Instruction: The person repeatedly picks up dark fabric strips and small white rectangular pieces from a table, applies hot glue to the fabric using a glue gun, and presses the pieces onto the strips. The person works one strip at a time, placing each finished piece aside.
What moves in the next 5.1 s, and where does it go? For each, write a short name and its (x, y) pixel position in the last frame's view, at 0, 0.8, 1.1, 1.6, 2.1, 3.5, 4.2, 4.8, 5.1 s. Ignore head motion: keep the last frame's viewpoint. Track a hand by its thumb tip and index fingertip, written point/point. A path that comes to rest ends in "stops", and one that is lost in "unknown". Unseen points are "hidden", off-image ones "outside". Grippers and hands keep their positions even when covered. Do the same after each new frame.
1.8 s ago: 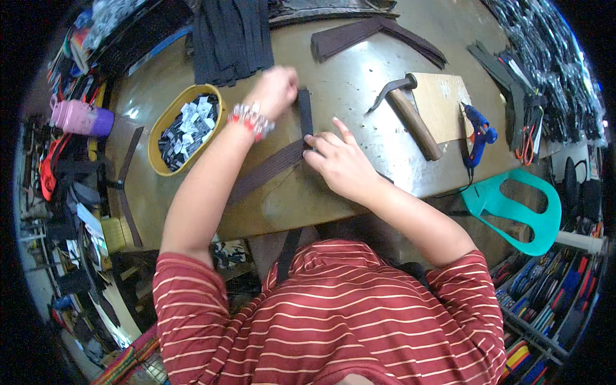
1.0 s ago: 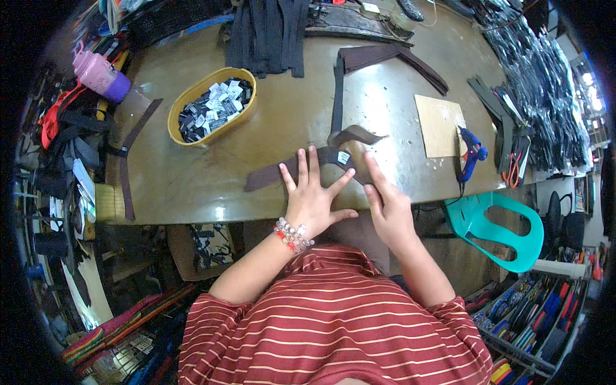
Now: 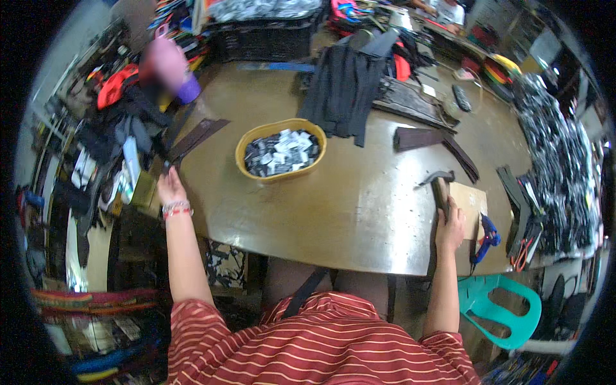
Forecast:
blue hot glue gun: (488, 236) (488, 236) (488, 236) (488, 236) (488, 236) (399, 214) (495, 215) (491, 234) (491, 234)
narrow black fabric strip: hidden hidden hidden (371, 172) (369, 189) (364, 197) stops
left hand: (158, 171)/(165, 167) (330, 107)/(317, 108) (332, 103)/(322, 102) (372, 206)/(377, 209) (370, 122)/(368, 110) (360, 226)/(365, 189) (357, 220)/(362, 179) (318, 198)/(313, 203) (328, 215)/(324, 208)
right hand: (441, 212)/(451, 196) (436, 211)/(446, 195) (435, 210)/(446, 195) (383, 228)/(378, 217) (354, 268)/(358, 262) (393, 227)/(402, 215) (483, 212)/(487, 216) (441, 144)/(448, 140) (451, 136)/(459, 135)

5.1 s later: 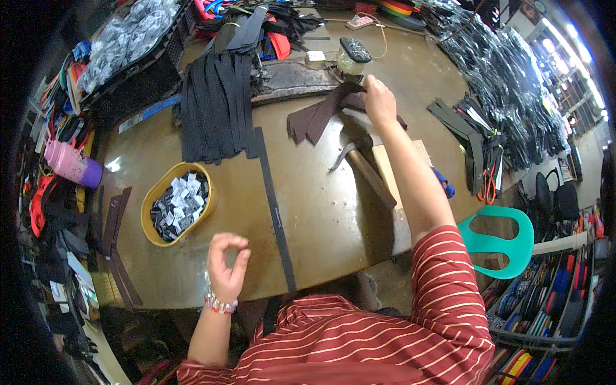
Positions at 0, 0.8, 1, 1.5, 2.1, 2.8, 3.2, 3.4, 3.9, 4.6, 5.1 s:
blue hot glue gun: (446, 185) (446, 185) (446, 185) (446, 185) (446, 167) (309, 208) (431, 158) (446, 174) (441, 188) stops
brown V-shaped fabric strap: (354, 90) (297, 108) (259, 228) (277, 220) stops
small black label: hidden hidden hidden hidden hidden hidden hidden hidden (170, 202) (270, 258) (272, 240)
left hand: (245, 250)/(238, 246) (234, 210)/(224, 183) (244, 225)/(238, 216) (264, 223)/(258, 225) (271, 229)/(278, 218) (270, 222)/(268, 203) (256, 221)/(258, 207) (178, 200)/(179, 192) (170, 202)/(167, 202) (261, 261)/(261, 245) (270, 247)/(264, 230)
right hand: (360, 93)/(368, 89) (311, 112)/(310, 105) (288, 222)/(289, 211) (294, 215)/(290, 207) (440, 173)/(449, 171) (309, 219)/(320, 200) (414, 164)/(418, 164) (437, 180)/(446, 185) (325, 221)/(322, 212) (274, 257)/(271, 247) (276, 244)/(277, 240)

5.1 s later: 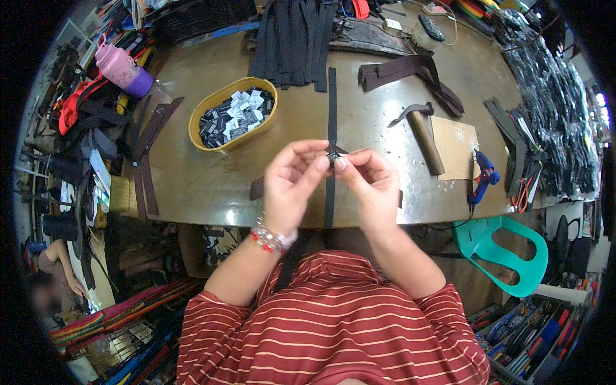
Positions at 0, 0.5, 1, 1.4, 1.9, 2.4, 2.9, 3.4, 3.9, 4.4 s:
narrow black fabric strip: (332, 140) (331, 145) (331, 146) (333, 148) (333, 143) (334, 130) (333, 142) (333, 143) (349, 150) (370, 158)
small black label: (333, 158) (336, 172) (341, 150) (337, 154) stops
left hand: (330, 164)/(328, 146) (327, 202)/(318, 164) (329, 220)/(333, 204) (327, 176)/(332, 167) (334, 135)/(323, 134) (328, 128)/(321, 118) (329, 162)/(326, 147) (335, 118)/(330, 115) (320, 181)/(319, 176) (315, 175)/(317, 163)
right hand: (337, 162)/(338, 160) (336, 181)/(339, 176) (340, 153)/(349, 147) (352, 177)/(343, 161) (344, 180)/(341, 162) (341, 162)/(331, 145) (361, 175)/(350, 162) (353, 175)/(343, 160) stops

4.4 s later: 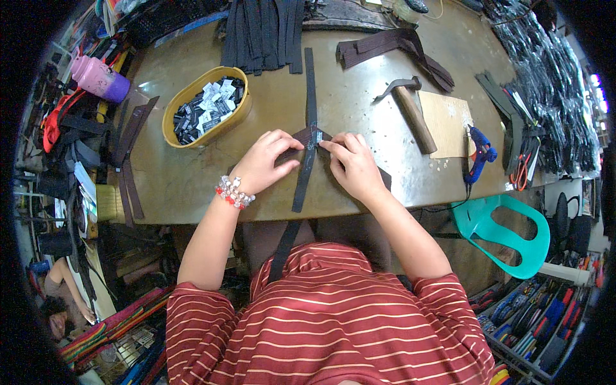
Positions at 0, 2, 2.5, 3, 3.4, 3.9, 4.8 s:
wooden-handled hammer: (412, 116) (412, 111) (357, 178) (421, 114) (416, 121) stops
narrow black fabric strip: (312, 134) (312, 134) (312, 134) (354, 118) (306, 111) stops
brown V-shaped fabric strap: (312, 138) (348, 153) (346, 153) (339, 147) (303, 140) stops
small black label: (319, 139) (358, 155) hidden hidden hidden hidden hidden
left hand: (296, 162)/(297, 149) (364, 214)/(363, 173) (363, 214)/(363, 173) (318, 157)/(323, 148) (278, 190)/(283, 191) (251, 171)/(266, 184) (291, 201)/(291, 199)
right hand: (336, 159)/(326, 144) (413, 119)/(412, 90) (371, 185)/(376, 153) (415, 124)/(423, 105) (415, 124)/(422, 107) (417, 124)/(424, 106) (307, 204)/(308, 202)

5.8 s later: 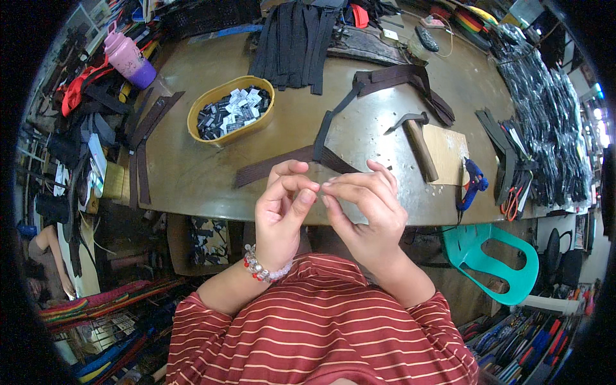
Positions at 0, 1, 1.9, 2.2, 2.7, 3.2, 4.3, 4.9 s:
narrow black fabric strip: (324, 128) (324, 128) (324, 128) (324, 128) (324, 128) (324, 128) (326, 160) (325, 156)
brown V-shaped fabric strap: (319, 153) (319, 153) (319, 153) (319, 153) (319, 153) (319, 153) (330, 163) (333, 163)
left hand: (308, 194)/(313, 189) (313, 201)/(314, 196) (308, 204)/(312, 201) (309, 206)/(315, 204) (308, 208)/(314, 206) (301, 203)/(303, 196) (325, 150)/(331, 145) (324, 187)/(326, 187)
right hand: (329, 199)/(333, 192) (324, 201)/(329, 196) (323, 211)/(330, 205) (323, 211)/(328, 207) (323, 209)/(328, 211) (323, 215)/(334, 210) (340, 170)/(338, 162) (345, 169)/(336, 154)

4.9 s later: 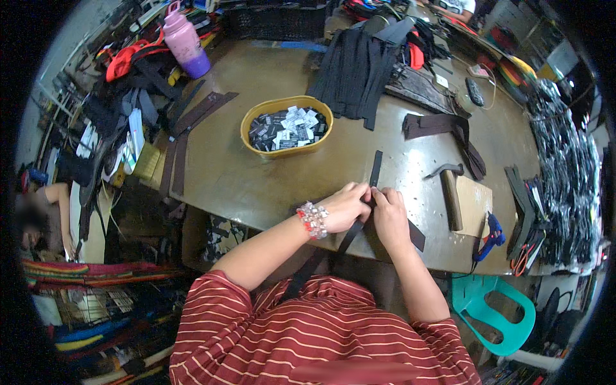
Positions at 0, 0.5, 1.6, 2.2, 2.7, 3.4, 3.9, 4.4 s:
blue hot glue gun: (494, 235) (494, 235) (494, 235) (493, 234) (411, 201) (431, 189) (487, 218) (487, 218)
small white label: hidden (291, 102) (395, 224) (353, 187) (358, 178) (351, 181) (381, 224) (366, 190)
left hand: (358, 218)/(360, 219) (291, 102)/(287, 94) (385, 218)/(390, 207) (349, 184)/(352, 182) (350, 174)/(353, 173) (344, 178)/(348, 177) (372, 217)/(374, 215) (361, 188)/(354, 186)
right hand: (380, 205)/(375, 189) (377, 206)/(376, 189) (401, 230)/(401, 216) (486, 234)/(500, 246) (408, 211)/(422, 204) (426, 201)/(438, 194) (406, 234)/(415, 227) (378, 199)/(379, 189)

